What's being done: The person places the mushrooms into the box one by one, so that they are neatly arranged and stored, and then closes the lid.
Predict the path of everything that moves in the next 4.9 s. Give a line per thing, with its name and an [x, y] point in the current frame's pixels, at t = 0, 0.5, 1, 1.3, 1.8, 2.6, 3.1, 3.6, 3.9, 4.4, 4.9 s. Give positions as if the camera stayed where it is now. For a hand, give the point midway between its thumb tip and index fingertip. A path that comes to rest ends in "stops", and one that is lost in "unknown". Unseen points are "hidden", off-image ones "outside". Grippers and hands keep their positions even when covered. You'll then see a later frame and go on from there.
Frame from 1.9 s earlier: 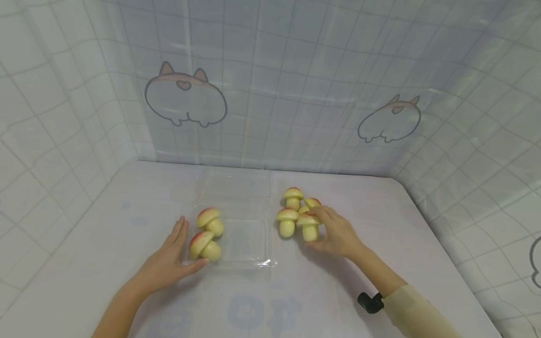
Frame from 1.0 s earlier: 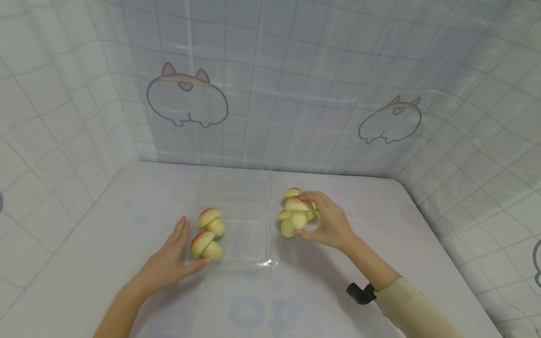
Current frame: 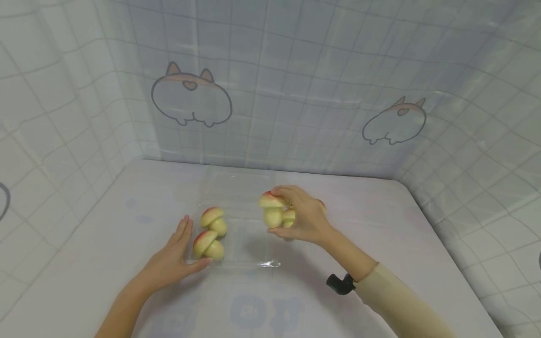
yellow toy mushroom with red-tipped cap: [272, 207] [258, 208] [251, 207] [249, 208] [242, 213] [239, 222] stops
right hand: [264, 213] [248, 212] [241, 212] [239, 212] [232, 218] [229, 226] [231, 227] [229, 229] [229, 229] [230, 228] [250, 209]

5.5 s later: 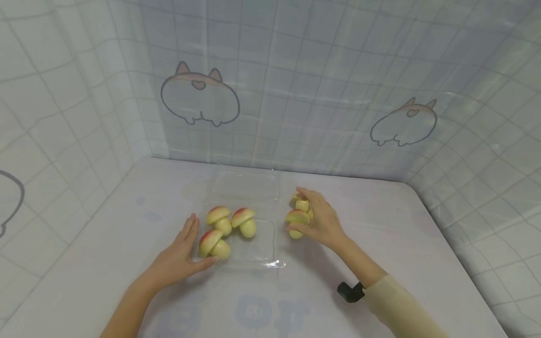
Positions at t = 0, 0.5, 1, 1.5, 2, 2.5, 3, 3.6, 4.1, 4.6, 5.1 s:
yellow toy mushroom with red-tipped cap: [297, 223] [297, 223] [297, 223] [297, 223] [297, 223] [297, 223] [296, 223] [299, 227] [303, 215] [300, 210] [290, 210]
right hand: [286, 209] [291, 214] [298, 215] [295, 217] [292, 218] [289, 223] [286, 231] [292, 229] [296, 219] [292, 214] [281, 214]

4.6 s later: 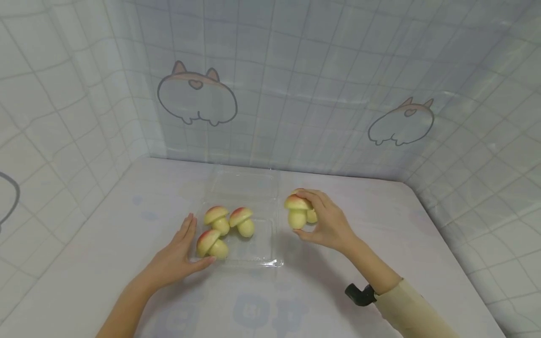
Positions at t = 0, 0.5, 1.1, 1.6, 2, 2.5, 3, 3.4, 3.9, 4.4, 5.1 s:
yellow toy mushroom with red-tipped cap: [297, 210] [287, 210] [263, 219] [251, 230] [247, 237] [245, 242] [243, 246] stops
right hand: [289, 214] [278, 215] [255, 223] [243, 234] [237, 241] [236, 245] [234, 250] [232, 251] [234, 251] [253, 237] [281, 219]

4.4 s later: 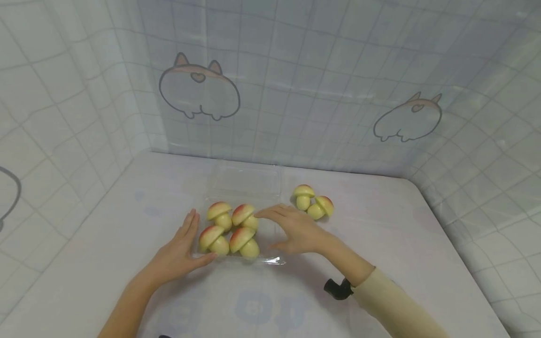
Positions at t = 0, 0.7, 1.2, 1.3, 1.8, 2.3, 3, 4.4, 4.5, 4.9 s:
yellow toy mushroom with red-tipped cap: [321, 207] [321, 207] [321, 207] [321, 207] [321, 207] [321, 207] [321, 208] [322, 212] [321, 211] [306, 202]
right hand: [255, 234] [284, 215] [289, 216] [289, 215] [301, 211] [307, 209] [307, 209] [313, 214] [311, 212] [294, 205]

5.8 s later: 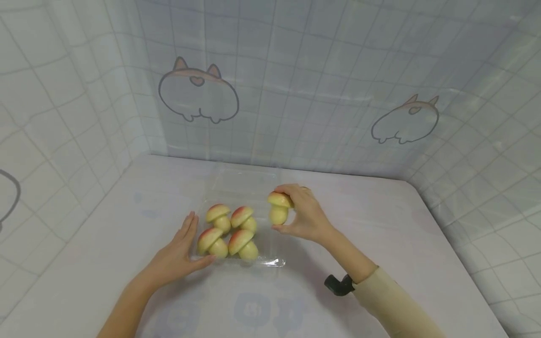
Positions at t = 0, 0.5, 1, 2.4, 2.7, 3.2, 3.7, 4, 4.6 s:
yellow toy mushroom with red-tipped cap: [280, 207] [271, 213] [267, 216] [264, 220] stops
right hand: [267, 210] [258, 217] [255, 220] [254, 221] [255, 222] [254, 224] [254, 222] [264, 210] unknown

